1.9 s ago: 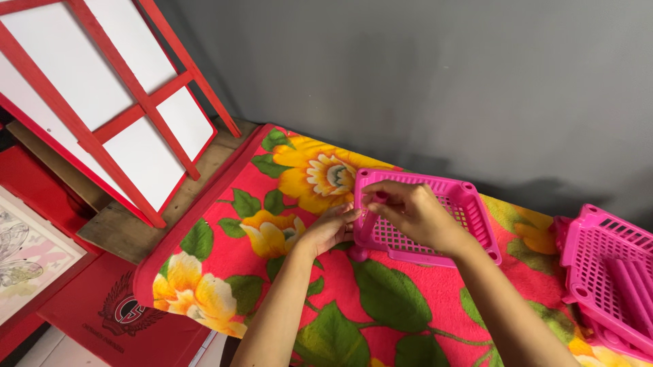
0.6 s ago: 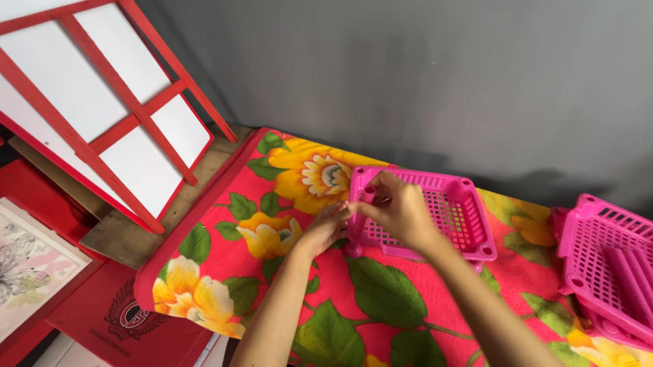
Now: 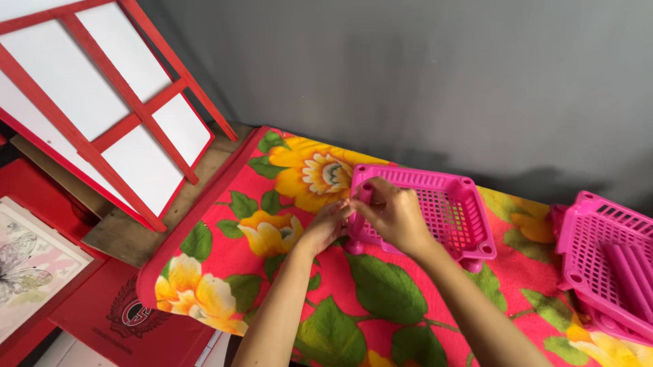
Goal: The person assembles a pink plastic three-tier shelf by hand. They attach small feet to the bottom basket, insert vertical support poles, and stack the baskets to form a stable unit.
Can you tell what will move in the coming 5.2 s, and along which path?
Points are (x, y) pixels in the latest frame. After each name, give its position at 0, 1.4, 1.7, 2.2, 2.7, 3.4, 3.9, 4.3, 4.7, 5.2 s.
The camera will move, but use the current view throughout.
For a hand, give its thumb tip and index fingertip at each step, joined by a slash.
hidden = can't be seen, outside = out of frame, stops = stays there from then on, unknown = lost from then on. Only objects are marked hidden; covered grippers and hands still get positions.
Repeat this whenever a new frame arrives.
pink plastic pole: (625, 277) (625, 277) (625, 277) outside (459, 177) (446, 190) (508, 206) (512, 212) (521, 216) (519, 215)
left hand: (353, 206)/(357, 203) (354, 205)/(354, 204) (356, 205)/(360, 199) (360, 202)/(366, 191) (356, 202)/(360, 201) (356, 203)/(361, 200) (350, 199)/(355, 196) stops
right hand: (351, 204)/(361, 191) (576, 212)/(585, 207) (627, 263)/(646, 274) (628, 222)/(651, 218) (453, 176)/(453, 166) (446, 188)/(451, 176) (507, 203)/(514, 193) (500, 211)/(510, 203) (504, 200)/(508, 188) (506, 197)/(527, 197)

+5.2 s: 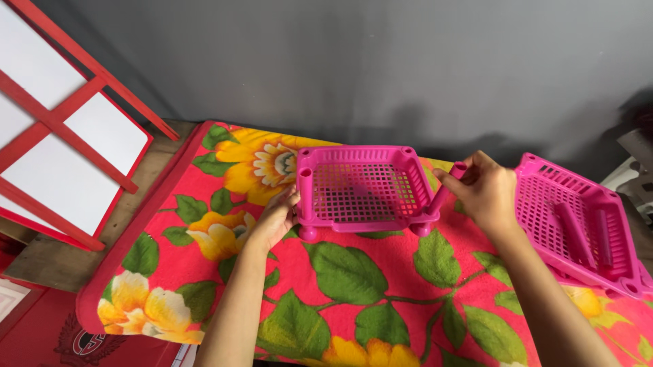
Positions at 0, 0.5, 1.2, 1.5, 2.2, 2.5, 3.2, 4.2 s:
pink basket with feet: (363, 190) (364, 191) (361, 188) (362, 189) (362, 190) (365, 191) (366, 206) (371, 211)
pink perforated basket: (571, 222) (571, 222) (579, 221) (571, 220) (524, 216) (537, 219) stops
pink perforated basket: (571, 277) (571, 277) (571, 247) (564, 247) (509, 250) (523, 273) stops
pink plastic pole: (446, 189) (462, 190) stops
pink plastic pole: (575, 234) (575, 234) (575, 234) (575, 234) (575, 234) (575, 234) (501, 141) (438, 143)
left hand: (300, 193)/(305, 188) (299, 193)/(305, 188) (297, 192)/(304, 184) (298, 192)/(303, 187) (300, 196)/(304, 190) (301, 196)/(306, 189) (305, 212)/(305, 182) (308, 215)/(310, 186)
right hand: (443, 170)/(462, 168) (445, 184)/(447, 172) (500, 205)/(506, 196) (492, 199)/(498, 195) (447, 201)/(454, 196) (500, 197)/(513, 199) (486, 145)/(486, 133) (434, 146)/(435, 134)

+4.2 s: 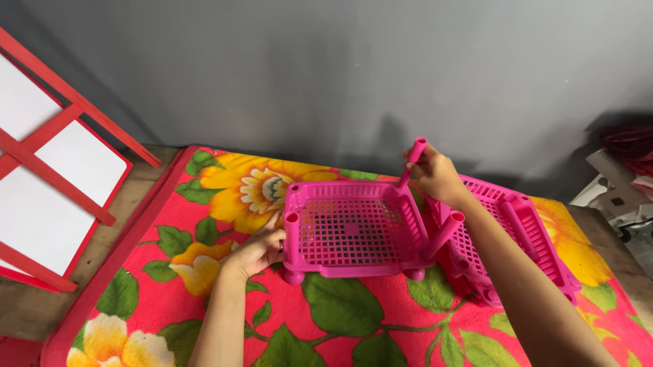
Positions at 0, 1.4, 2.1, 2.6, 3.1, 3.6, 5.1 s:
pink basket with feet: (352, 229) (365, 230) (368, 231) (380, 230) (381, 233) (373, 232) (360, 229)
pink plastic pole: (411, 164) (424, 169) (436, 171) stops
pink plastic pole: (517, 226) (517, 226) (517, 226) (538, 231) (528, 230) (504, 107) (310, 158)
left hand: (288, 236)/(290, 206) (292, 226)/(301, 211) (289, 227)/(298, 219) (295, 226)/(305, 217) (296, 228)/(306, 217) (297, 226)/(305, 211) (300, 229)/(301, 203)
right hand: (410, 164)/(411, 151) (417, 160)/(434, 154) (422, 154)/(435, 148) (508, 204)/(527, 207) (509, 213)/(512, 214) (474, 110)/(476, 97) (303, 153)/(314, 145)

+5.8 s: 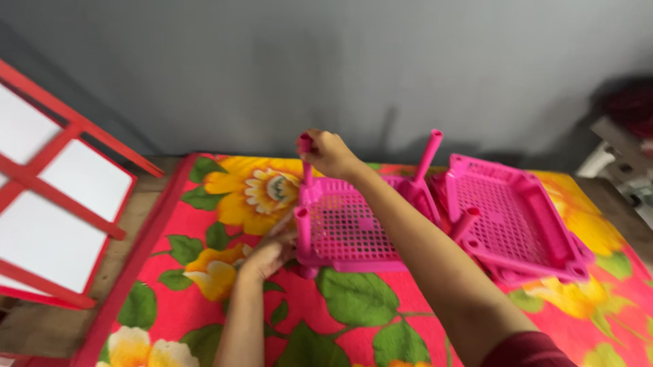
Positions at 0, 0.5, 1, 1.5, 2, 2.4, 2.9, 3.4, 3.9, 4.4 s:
pink basket with feet: (365, 224) (361, 225) (344, 217) stops
pink perforated basket: (508, 217) (508, 217) (508, 217) (508, 217) (482, 205) (518, 150) (349, 147) stops
pink plastic pole: (307, 161) (304, 160) (290, 157) (290, 157) (290, 157) (290, 157) (290, 157) hidden hidden hidden
left hand: (299, 230)/(298, 207) (295, 232)/(296, 212) (287, 224)/(290, 212) (297, 215)/(309, 213) (454, 242)/(444, 209) (461, 238)/(455, 190) (210, 125)/(218, 98) (259, 175)/(251, 157) (269, 181)/(261, 166) (256, 175)/(261, 170)
right hand: (295, 156)/(303, 143) (300, 156)/(307, 144) (308, 177)/(315, 144) (494, 175)/(485, 168) (450, 255)/(448, 238) (519, 216)/(511, 201) (470, 181)/(456, 162) (462, 151)/(443, 135) (451, 155)/(436, 142) (450, 157)/(436, 144)

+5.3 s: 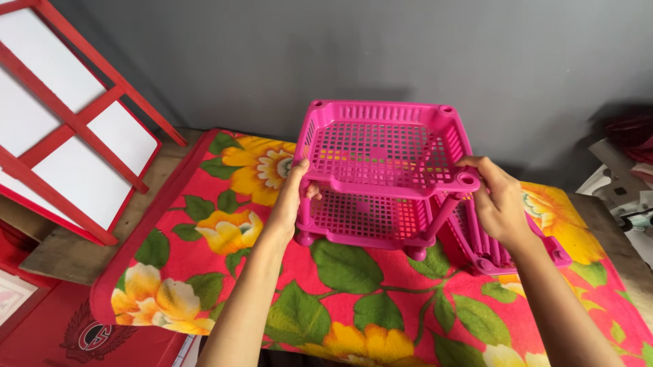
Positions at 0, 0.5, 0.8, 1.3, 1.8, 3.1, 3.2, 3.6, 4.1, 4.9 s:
pink basket with feet: (363, 215) (363, 215) (363, 215) (368, 218) (387, 200) (375, 216) (375, 216) (375, 198) (367, 201) (362, 209)
pink perforated basket: (383, 149) (379, 150) (379, 152) (377, 151) (392, 133) (379, 143) (382, 142) (393, 128) (373, 139) (367, 145)
pink plastic pole: (304, 207) (305, 206) (307, 207) (310, 206) (329, 155) hidden hidden hidden hidden hidden
pink plastic pole: (440, 218) (440, 218) (441, 217) (443, 215) (378, 218) (337, 221) (338, 221) (326, 176) hidden hidden
pink plastic pole: hidden hidden hidden hidden (455, 185) (430, 211) (432, 212) (412, 214) (318, 207) (308, 216)
pink plastic pole: hidden hidden hidden hidden hidden hidden hidden hidden (445, 175) (439, 191)
left hand: (304, 163)/(311, 182) (299, 163)/(309, 180) (296, 165)/(308, 184) (294, 166)/(309, 183) (370, 176)/(349, 160) (346, 176)/(327, 148) (347, 177)/(327, 148) (350, 187)/(300, 171) (309, 161)/(318, 160) (303, 166)/(319, 180)
right hand: (477, 180)/(464, 162) (485, 178)/(458, 158) (471, 176)/(441, 205) (475, 179)/(447, 212) (396, 199)/(399, 180) (456, 171)/(433, 189) (458, 171)/(435, 194) (449, 178)/(425, 190) (454, 192)/(425, 192) (453, 153)/(437, 177)

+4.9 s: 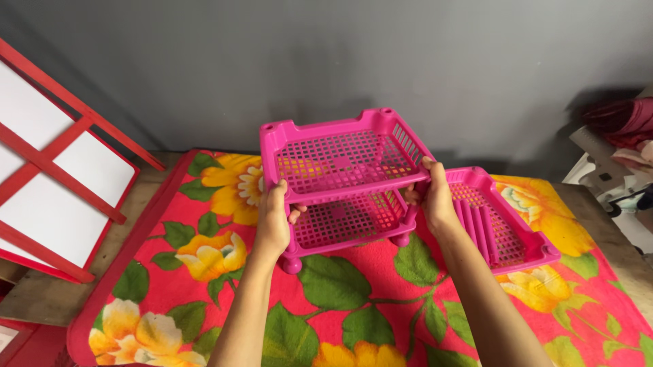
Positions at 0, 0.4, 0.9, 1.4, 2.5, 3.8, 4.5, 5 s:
pink basket with feet: (342, 222) (344, 224) (377, 213) (330, 252) (352, 231) stops
pink perforated basket: (342, 158) (345, 161) (373, 143) (352, 174) (366, 166) stops
pink plastic pole: hidden hidden (437, 199) (359, 268) (304, 228) stops
pink plastic pole: (416, 199) (416, 205) (347, 225) (276, 214) hidden hidden hidden hidden
pink plastic pole: (489, 234) (489, 234) (489, 234) hidden hidden (526, 130) (478, 143) (481, 147)
left hand: (280, 183)/(297, 196) (280, 180)/(296, 186) (343, 166)/(322, 142) (283, 157)/(301, 161) (307, 178)/(294, 153) (440, 208)/(435, 175) (433, 220)/(407, 181) (434, 223)/(409, 175)
right hand: (428, 159)/(415, 184) (426, 163)/(416, 170) (356, 205)/(376, 188) (482, 180)/(476, 181) (483, 162)/(447, 154) (497, 156)/(496, 142) (465, 175)/(463, 143) (455, 157)/(480, 147)

